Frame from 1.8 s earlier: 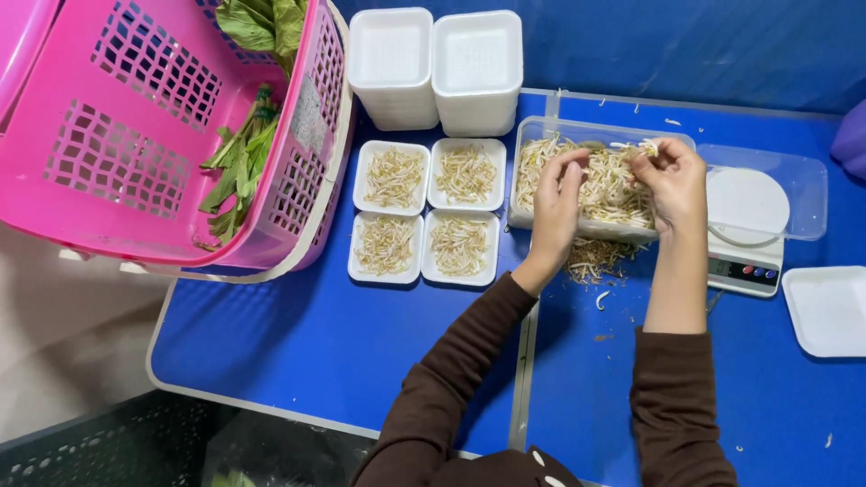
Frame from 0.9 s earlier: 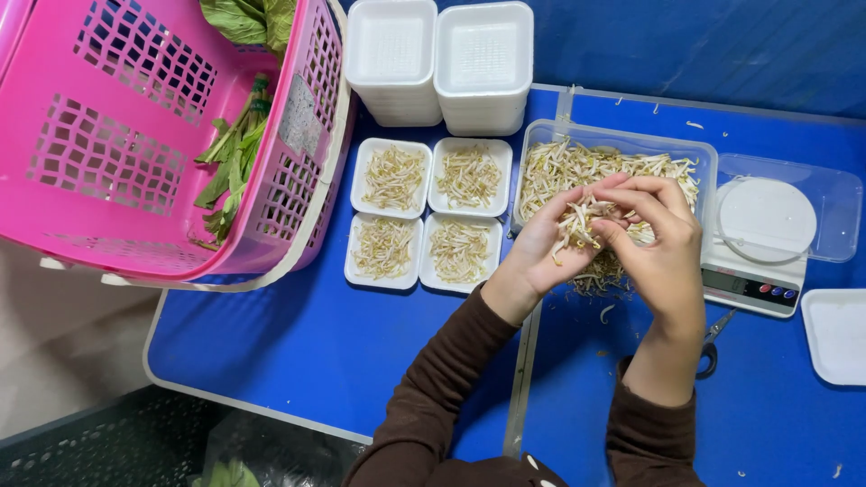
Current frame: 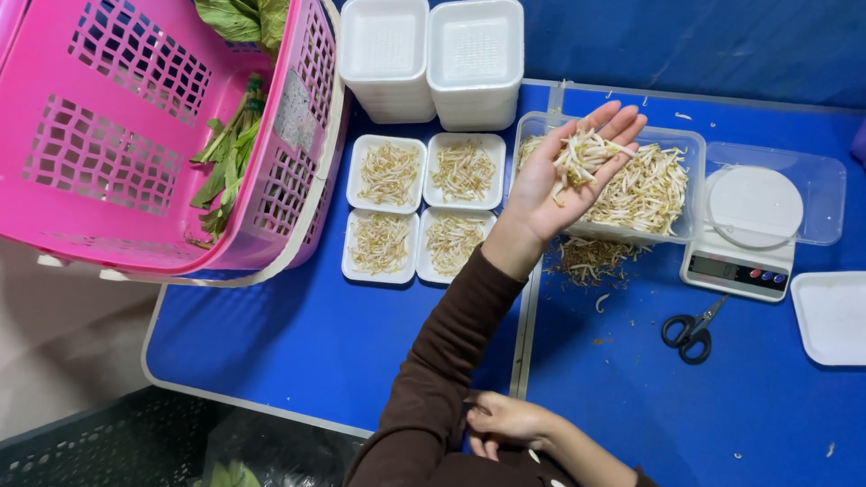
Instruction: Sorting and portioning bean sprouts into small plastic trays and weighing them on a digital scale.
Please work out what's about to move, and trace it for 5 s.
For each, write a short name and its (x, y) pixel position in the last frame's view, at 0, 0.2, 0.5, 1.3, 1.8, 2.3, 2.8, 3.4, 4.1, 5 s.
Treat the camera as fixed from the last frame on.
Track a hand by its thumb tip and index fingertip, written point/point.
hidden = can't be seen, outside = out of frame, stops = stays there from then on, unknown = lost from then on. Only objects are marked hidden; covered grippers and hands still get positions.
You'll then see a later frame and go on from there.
handful of bean sprouts: (582, 157) (581, 155) (581, 96) (570, 199) (567, 197) stops
left hand: (580, 123)/(615, 109) (574, 119)/(608, 103) (575, 67)/(610, 52) (565, 167)/(601, 158) (559, 165)/(594, 156) (563, 172)/(596, 162) (562, 173)/(593, 165) (559, 170)/(584, 161) stops
right hand: (464, 414)/(454, 415) (457, 439)/(448, 427) (450, 469)/(433, 440) (615, 197)/(617, 184) (618, 198)/(606, 185) (619, 197)/(608, 190) (627, 199)/(609, 190) (628, 225)/(625, 226) (637, 218)/(636, 219) (653, 218)/(627, 216)

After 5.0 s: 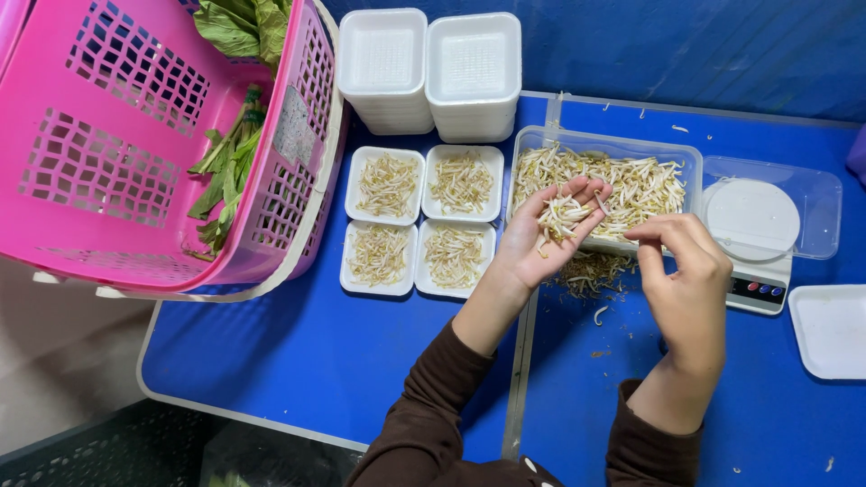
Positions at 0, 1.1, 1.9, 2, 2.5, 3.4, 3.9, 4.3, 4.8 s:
handful of bean sprouts: (563, 216) (570, 221) (593, 229) (595, 225) (602, 226) (595, 231) (591, 237) (589, 241) (682, 219)
left hand: (561, 187)/(583, 181) (569, 190)/(592, 186) (585, 191)/(618, 175) (587, 192)/(618, 174) (591, 199)/(617, 174) (601, 207)/(615, 167) (622, 215)/(642, 190) (578, 203)/(599, 171) (617, 214)/(631, 178)
right hand: (654, 238)/(628, 236) (623, 225)/(625, 213) (661, 211)/(652, 174) (654, 209)/(641, 175) (654, 212)/(641, 180) (640, 209)/(633, 192) (607, 201)/(597, 195) (595, 205)/(594, 200) (585, 202)/(572, 197)

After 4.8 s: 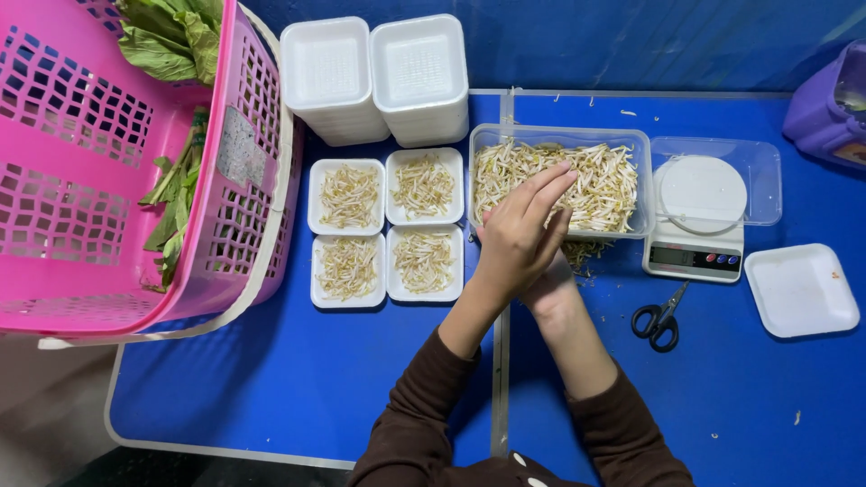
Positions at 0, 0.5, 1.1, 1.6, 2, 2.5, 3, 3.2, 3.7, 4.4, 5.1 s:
handful of bean sprouts: (637, 203) (732, 170) (705, 188) stops
left hand: (569, 207)/(577, 171) (492, 216)/(509, 195) (475, 219)/(494, 202) (473, 215)/(495, 202) (497, 219)/(520, 204) (564, 201)/(562, 183) (555, 191)/(556, 172) (485, 159)/(477, 138) (419, 139)/(429, 131) (419, 134)/(430, 125) (417, 129)/(425, 116)
right hand: (544, 195)/(531, 192) (748, 152)/(743, 137) (756, 122)/(728, 130) (586, 172)/(581, 158) (576, 164)/(585, 147) (576, 169)/(583, 157) stops

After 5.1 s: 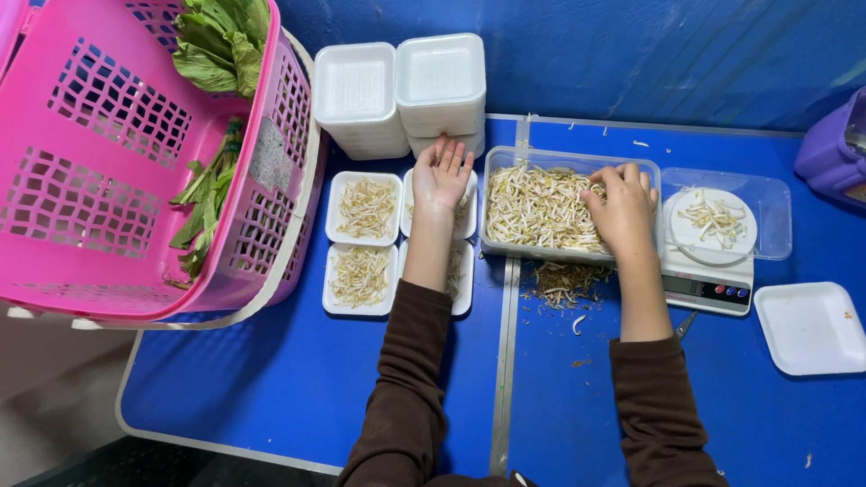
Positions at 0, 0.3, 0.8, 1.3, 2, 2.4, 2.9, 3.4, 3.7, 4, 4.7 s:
stack of white foam trays: (441, 84) (440, 81) (443, 80) (443, 79) (444, 74) (446, 74) (439, 56) (436, 46) (436, 41) (434, 34) (420, 50)
stack of white foam trays: (452, 143) (452, 143) (452, 143) (452, 143) (452, 143) (452, 143) (452, 143) (450, 116) (451, 106) (450, 83) (453, 86)
left hand: (436, 147)/(444, 136) (437, 144)/(443, 132) (443, 128)/(444, 133) (446, 78)/(448, 92) (444, 83)/(431, 125) (451, 73)/(433, 121) (445, 61)/(441, 95) (442, 46)/(441, 81) (439, 45)/(443, 76) (437, 51)/(438, 65) (410, 67)/(435, 81)
right hand: (582, 194)/(594, 184) (583, 192)/(594, 184) (582, 194)/(594, 183) (584, 191)/(592, 181) (584, 192)/(594, 181) (582, 172)/(592, 160) (479, 116)/(503, 109) (460, 114)/(502, 90) (464, 98)/(488, 96) (509, 102)/(506, 104) (519, 96)/(523, 114)

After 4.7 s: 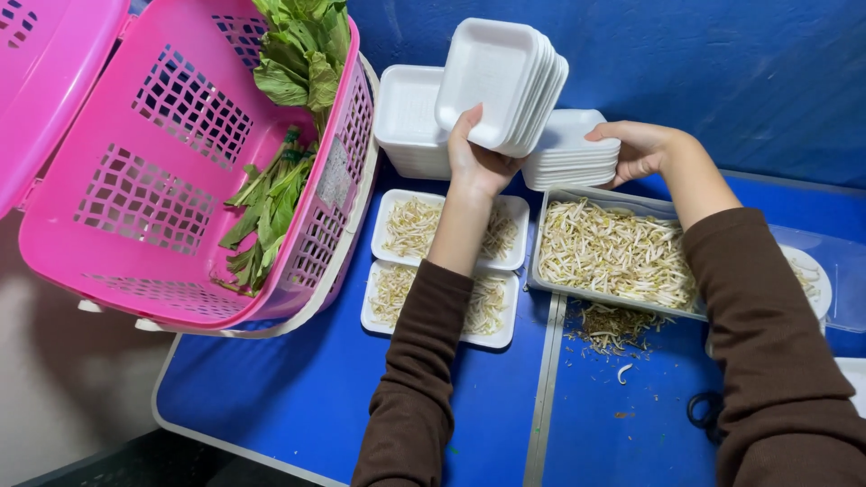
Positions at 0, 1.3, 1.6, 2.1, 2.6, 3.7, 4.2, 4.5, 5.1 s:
stack of white foam trays: (498, 87) (523, 115) (509, 131) (507, 136) (507, 136) stops
stack of white foam trays: (571, 150) (643, 135) (701, 151) (734, 215) (724, 219) (717, 228) (710, 233) (706, 234) (699, 233)
left hand: (484, 101)/(503, 114) (508, 137)/(506, 133) (506, 142)/(497, 143) (506, 133)/(486, 173) (475, 143)/(493, 132) (410, 167)/(430, 176) (411, 165)/(438, 163) (417, 163)/(441, 158) (434, 157)/(438, 154)
right hand: (584, 134)/(584, 151) (680, 132)/(664, 132) (752, 161)/(734, 139) (770, 224)/(790, 161) (762, 225)/(782, 167) (753, 236)/(770, 178) (746, 240)/(763, 183) (744, 243)/(760, 186) (740, 243)/(754, 188)

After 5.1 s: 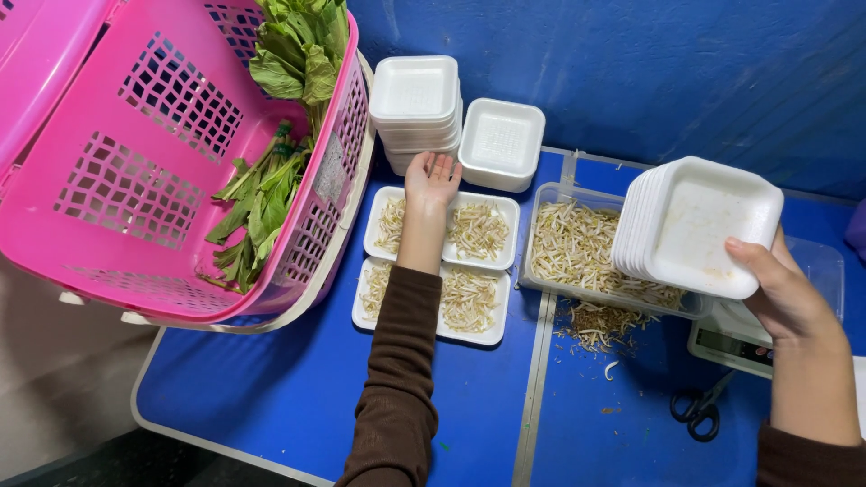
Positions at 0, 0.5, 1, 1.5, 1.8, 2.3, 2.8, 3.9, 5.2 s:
stack of white foam trays: (698, 227) (696, 228) (692, 232) (683, 235) (692, 236) (694, 237) (700, 238) (704, 245) (704, 257)
stack of white foam trays: (415, 103) (416, 101) (415, 101) (495, 114) (504, 117) stops
stack of white foam trays: (406, 161) (406, 161) (406, 161) (406, 161) (406, 161) (406, 161) (422, 142) (424, 127) (457, 169)
left hand: (428, 154)/(432, 152) (439, 143)/(433, 140) (443, 146)/(425, 143) (505, 171)/(482, 153) (508, 173)/(509, 171) (429, 160)/(424, 187) (430, 154)/(433, 185) (427, 134)/(412, 165) (429, 157)/(374, 149)
right hand: (728, 242)/(739, 190) (725, 243)/(737, 189) (720, 248)/(733, 195) (711, 250)/(723, 197) (720, 250)/(729, 199) (723, 251)/(733, 199) (727, 254)/(738, 201) (734, 260)/(745, 210) (735, 273)/(746, 220)

